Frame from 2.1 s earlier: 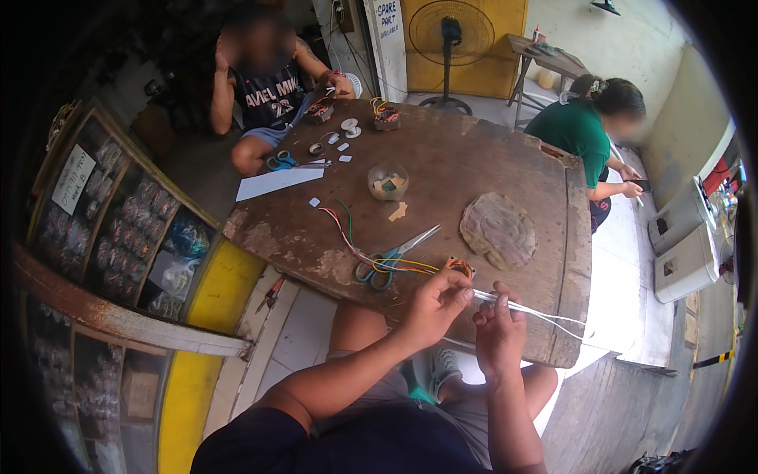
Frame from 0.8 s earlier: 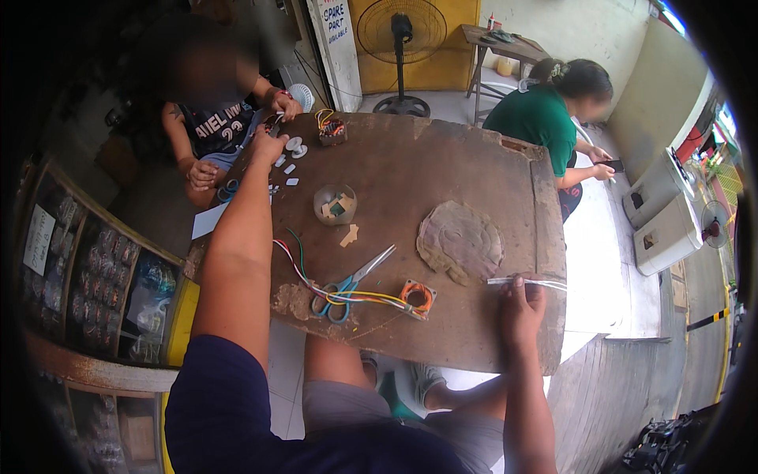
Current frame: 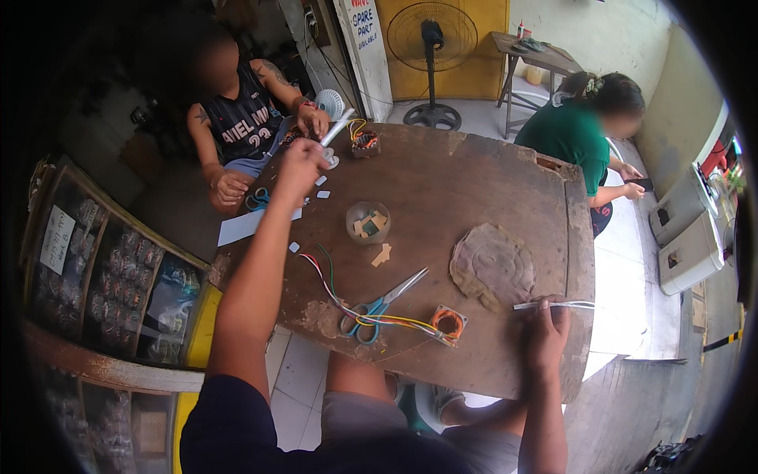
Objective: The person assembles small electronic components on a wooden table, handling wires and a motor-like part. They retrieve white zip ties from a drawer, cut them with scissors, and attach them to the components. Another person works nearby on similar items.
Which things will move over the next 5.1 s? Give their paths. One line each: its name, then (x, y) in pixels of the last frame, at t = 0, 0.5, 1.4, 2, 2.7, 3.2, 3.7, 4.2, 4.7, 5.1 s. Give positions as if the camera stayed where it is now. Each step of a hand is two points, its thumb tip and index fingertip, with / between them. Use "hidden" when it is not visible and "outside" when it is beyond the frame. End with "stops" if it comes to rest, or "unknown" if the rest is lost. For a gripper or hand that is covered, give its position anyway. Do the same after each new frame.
long looped white tubing: (565, 305) (559, 317) (551, 329) (549, 333) (543, 338) (547, 340) (558, 362) (546, 355) (558, 352) (591, 349)
blue-handled scissors: (378, 307) (378, 307) (378, 307) (379, 305) (380, 303) (318, 394) (491, 370) (483, 359) (480, 361) (385, 265)
thin white sleeve: (335, 130) (517, 275) (502, 287) (510, 282) (481, 278) stops
thicker white sleeve: (339, 126) (508, 279) (526, 303) (499, 282) (490, 283) stops
left hand: (321, 145)/(321, 149) (490, 287)/(484, 283) (489, 313)/(487, 307) (471, 282)/(473, 275) (363, 324)/(361, 302) (307, 417)/(311, 380) (484, 407)/(491, 350) (476, 397)/(485, 342) (480, 396)/(481, 343) (367, 285)/(377, 266)
right hand: (544, 300)/(540, 301) (509, 310)/(504, 301) (498, 318)/(496, 308) (510, 318)/(506, 312) (514, 325)/(512, 321) (515, 323)/(516, 316) (532, 338)/(531, 335) (515, 332)/(508, 329) (505, 326)/(502, 328) (533, 335)/(535, 337)

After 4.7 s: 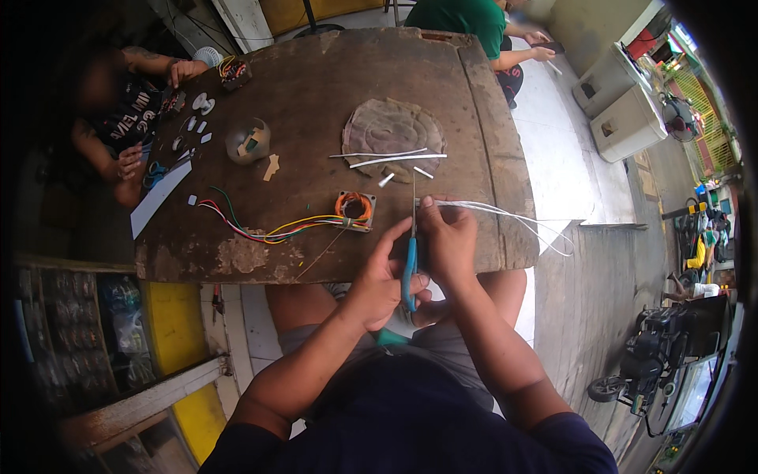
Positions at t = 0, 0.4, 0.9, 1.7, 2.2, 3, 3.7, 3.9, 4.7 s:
long looped white tubing: (497, 211) (536, 201) (518, 199) (489, 163) (483, 164) (481, 156) (466, 133) (449, 124) (406, 133)
blue-handled scissors: (412, 243) (279, 177) (282, 169) stops
short white tubing piece: (386, 180) (386, 180) (388, 189) (392, 204) (380, 217) (382, 217) (379, 218) (383, 216) (373, 221)
left hand: (425, 280)/(407, 224) (265, 203)/(268, 180) (376, 182)/(374, 179) (387, 196)/(386, 183) (361, 227)/(356, 211) (371, 225)/(368, 216) (374, 222)/(370, 218) (375, 223)/(371, 215) (371, 232)/(366, 212)
right hand: (425, 196)/(424, 201) (462, 198)/(465, 201) (447, 221)/(449, 216) (407, 200)/(401, 199) (399, 212)/(398, 218) (410, 209)/(409, 218) (404, 210)/(405, 219) (403, 206)/(404, 218) (397, 207)/(393, 218)

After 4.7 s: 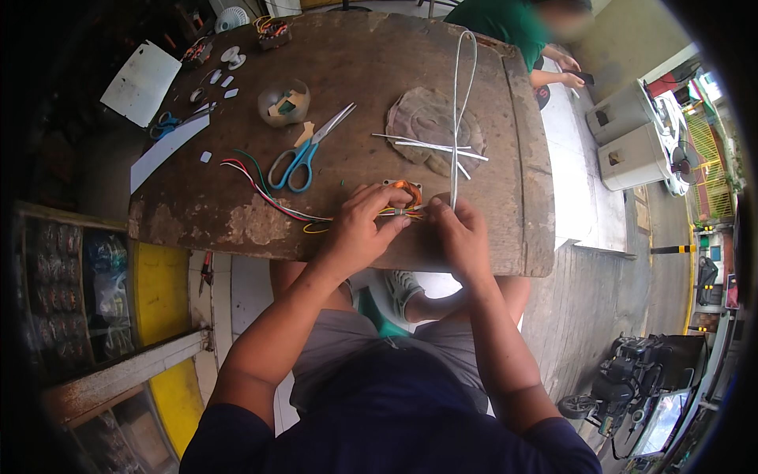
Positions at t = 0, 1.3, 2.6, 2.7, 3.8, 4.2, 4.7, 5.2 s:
long looped white tubing: (456, 128) (518, 219) (514, 224) (514, 223) (512, 219) (515, 213) (451, 148) (456, 136)
copper-wound stator with colored wires: (404, 197) (430, 213) (430, 213) (430, 213) (430, 213) (430, 213) (411, 197) (404, 196)
short white tubing piece: (463, 171) (457, 183) hidden hidden hidden (434, 210) (422, 204) (423, 203)
left hand: (406, 220)/(405, 199) (446, 187)/(449, 180) (427, 206)/(436, 202) (428, 207)/(436, 203) (426, 210)/(427, 203) (404, 218)/(437, 197) (401, 219)/(394, 199) (401, 220)/(402, 204)
right hand: (434, 199)/(426, 210) (467, 213)/(465, 207) (470, 219)/(467, 216) (470, 219)/(468, 216) (474, 215)/(468, 213) (469, 217)/(466, 211) (425, 208)/(427, 213) (423, 210)/(429, 202)

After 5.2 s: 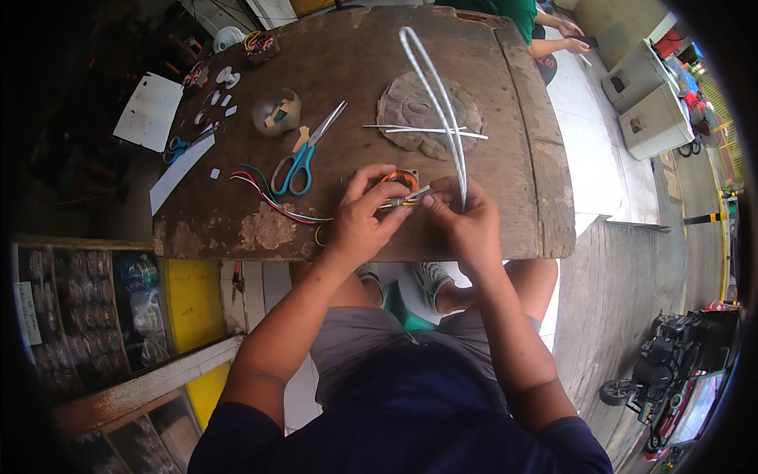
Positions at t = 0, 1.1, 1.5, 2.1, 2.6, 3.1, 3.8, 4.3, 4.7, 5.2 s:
long looped white tubing: (449, 116) (519, 164) (536, 196) (525, 206) (524, 207) (522, 204) (520, 202) (514, 225) (510, 236) (512, 237)
thin white sleeve: (426, 130) (426, 130) (429, 128) (472, 157) (472, 197) (477, 209) (469, 188) (462, 209) stops
thicker white sleeve: (423, 130) (423, 130) (423, 130) (423, 130) (423, 130) (423, 130) (423, 130) (423, 126) (417, 123) (414, 150)
left hand: (405, 211)/(403, 194) (407, 206)/(401, 187) (401, 128)/(404, 118) (442, 186)/(440, 177) (432, 200)/(434, 189) (434, 201)/(434, 192) (420, 196)/(418, 186) (413, 130)/(415, 118) (413, 136)/(407, 122) (367, 160)/(365, 149)
right hand: (424, 198)/(432, 189) (495, 181)/(481, 178) (486, 195)/(480, 188) (475, 202)/(468, 199) (475, 201)/(466, 199) (472, 200)/(465, 196) (476, 198)/(466, 197) (463, 221)/(458, 221) (462, 223)/(461, 220) (470, 225)/(469, 222)

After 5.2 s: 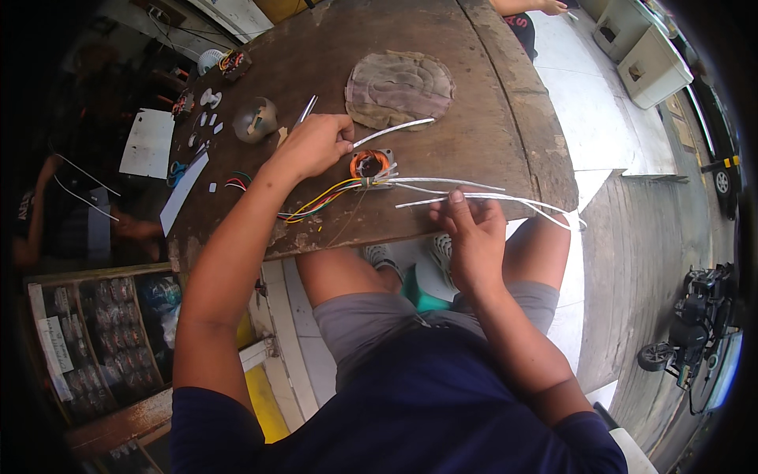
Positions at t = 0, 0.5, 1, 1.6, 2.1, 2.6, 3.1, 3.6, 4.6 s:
long looped white tubing: (503, 197) (505, 188) (508, 188) (504, 188) (499, 188) (498, 188) (499, 194) (489, 187) (483, 185)
thicker white sleeve: (392, 128) (392, 107) (440, 158) (462, 200) (466, 168) (468, 160) (463, 97) (350, 170) (354, 188)
left hand: (347, 147)/(344, 137) (357, 144)/(356, 139) (396, 175)/(400, 167) (403, 183)/(408, 175) (403, 180)/(402, 172) (408, 173)/(403, 165) (415, 140)/(417, 130) (378, 217)/(386, 211) (401, 189)/(405, 193)

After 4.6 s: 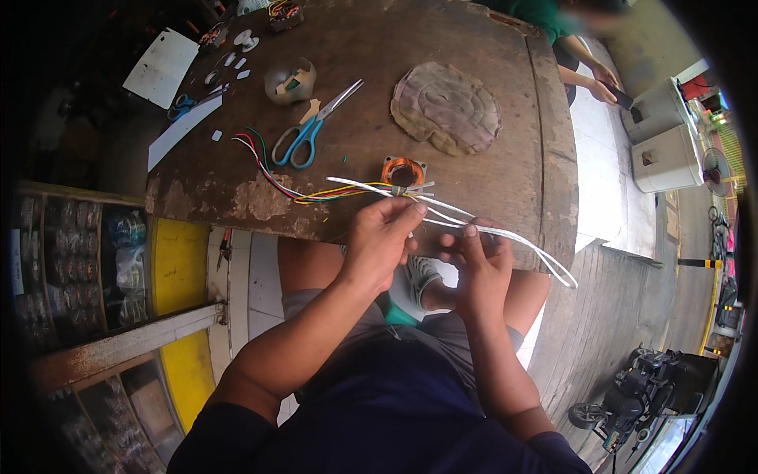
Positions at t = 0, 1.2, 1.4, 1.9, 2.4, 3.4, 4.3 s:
thicker white sleeve: (373, 188) (483, 246) (488, 241) (488, 202) stops
left hand: (422, 207)/(421, 210) (421, 250)/(420, 237) (424, 240)/(422, 228) (409, 203)/(406, 194) stops
right hand: (470, 226)/(472, 221) (455, 243)/(451, 234) (455, 234)/(453, 225) (458, 194)/(469, 195) stops

